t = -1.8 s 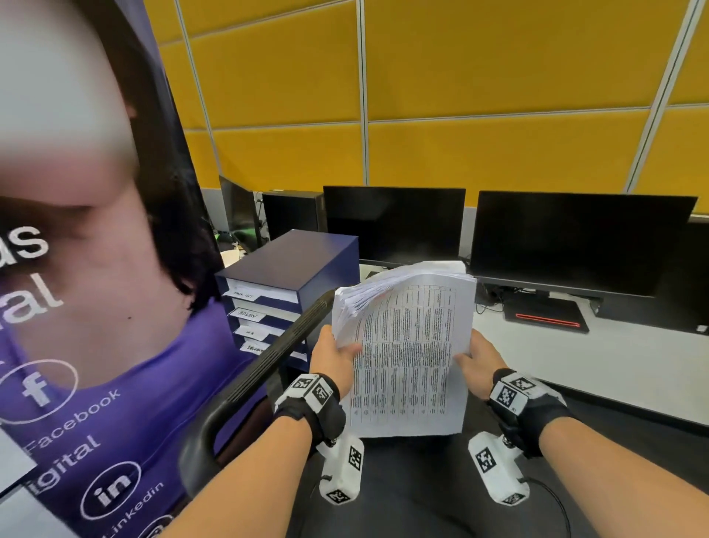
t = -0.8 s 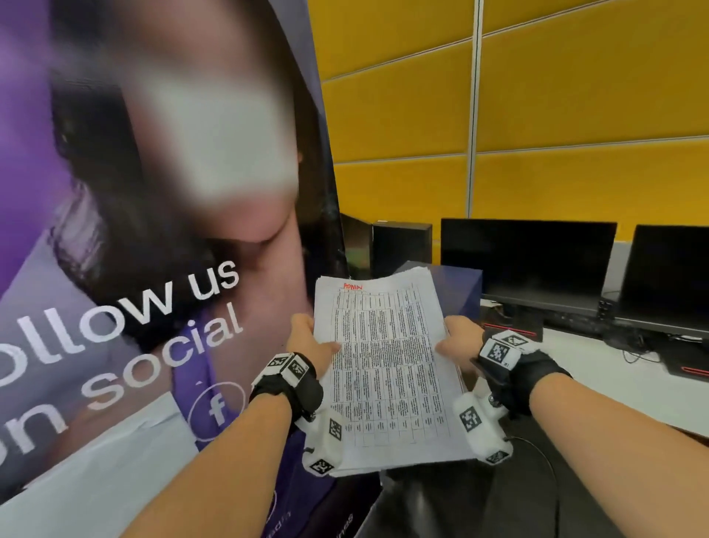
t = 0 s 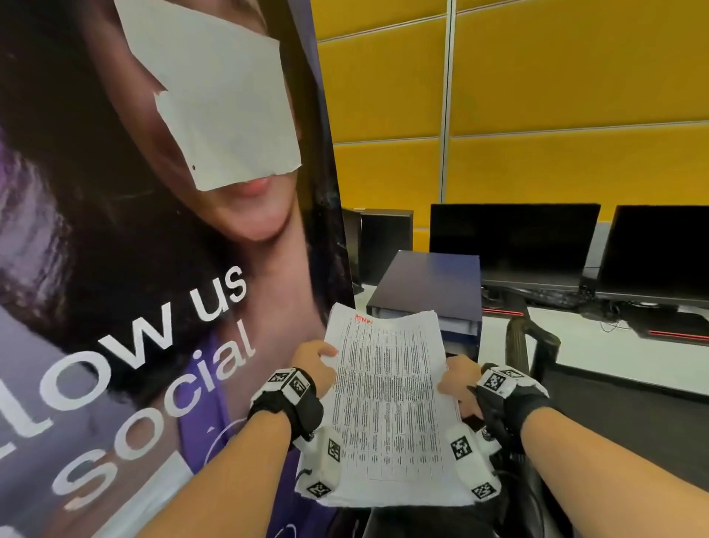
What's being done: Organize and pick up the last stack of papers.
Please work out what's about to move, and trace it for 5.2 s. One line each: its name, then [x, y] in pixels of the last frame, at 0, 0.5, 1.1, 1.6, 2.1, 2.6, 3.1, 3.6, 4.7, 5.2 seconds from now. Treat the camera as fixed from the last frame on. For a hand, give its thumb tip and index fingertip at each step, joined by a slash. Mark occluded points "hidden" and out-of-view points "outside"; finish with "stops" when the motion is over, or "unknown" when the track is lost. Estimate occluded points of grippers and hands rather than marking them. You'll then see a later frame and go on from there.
stack of printed papers: [387, 399] [418, 330] [641, 314] [691, 414] [697, 425] [697, 425] [704, 418] [706, 406] [630, 365] [424, 367]
left hand: [327, 373]/[336, 355] [355, 309]/[363, 292] [563, 319]/[562, 308] [634, 422]/[605, 403] [649, 403]/[615, 399] [629, 413]/[605, 389] [638, 407]/[612, 394] [652, 403]/[628, 402] [561, 371]/[547, 345] [354, 361]/[339, 341]
right hand: [440, 380]/[443, 378] [474, 321]/[470, 310] [706, 309]/[689, 297] outside outside outside outside outside [685, 339]/[665, 318] [468, 329]/[461, 324]

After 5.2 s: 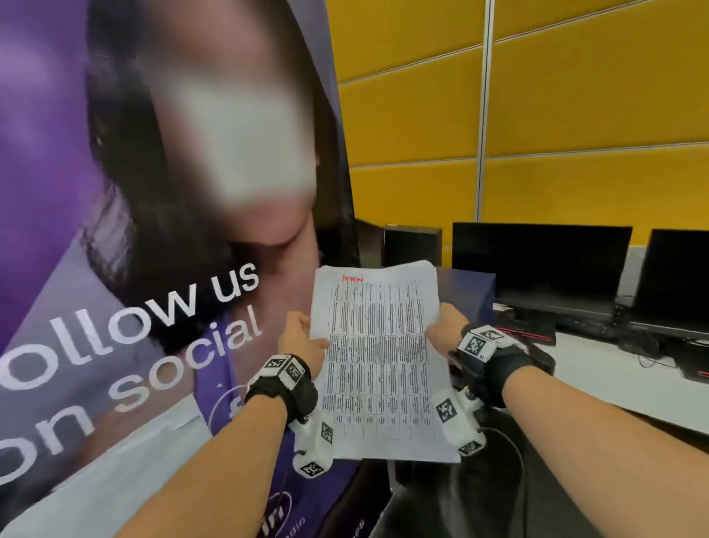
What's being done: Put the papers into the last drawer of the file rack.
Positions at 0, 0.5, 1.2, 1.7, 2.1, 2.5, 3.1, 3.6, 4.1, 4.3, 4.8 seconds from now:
stack of printed papers: [379, 355] [361, 380] [392, 393] [401, 391] [407, 385] [403, 383] [407, 370] [409, 361] [415, 359] stops
left hand: [321, 342]/[310, 324] [324, 352]/[321, 339] [361, 375]/[360, 361] [375, 374]/[378, 353] [380, 363]/[376, 355] [363, 377]/[366, 380] [375, 354]/[378, 357] [372, 360]/[377, 357] [379, 362]/[373, 352] [382, 357]/[377, 350] [384, 357]/[382, 357]
right hand: [422, 328]/[422, 324] [411, 368]/[408, 366] [427, 381]/[438, 381] [440, 383]/[444, 389] [447, 377]/[453, 382] [443, 375]/[453, 380] [431, 384]/[443, 389] [432, 376]/[439, 381] [440, 372]/[453, 372] stops

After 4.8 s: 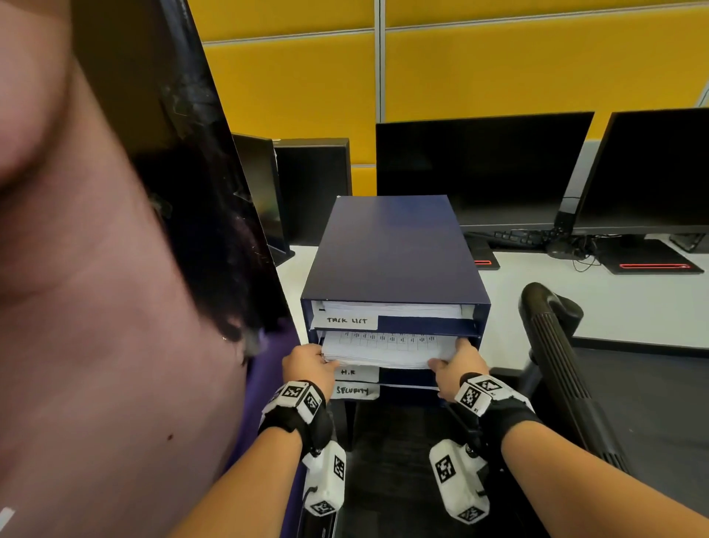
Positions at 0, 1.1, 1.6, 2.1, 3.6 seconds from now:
left hand: [337, 363]/[334, 365] [328, 368]/[331, 341] [327, 371]/[332, 336] [321, 378]/[328, 336] [323, 376]/[333, 357]
right hand: [431, 360]/[446, 348] [427, 376]/[436, 347] [429, 377]/[432, 346] [436, 374]/[440, 341] [446, 381]/[448, 346]

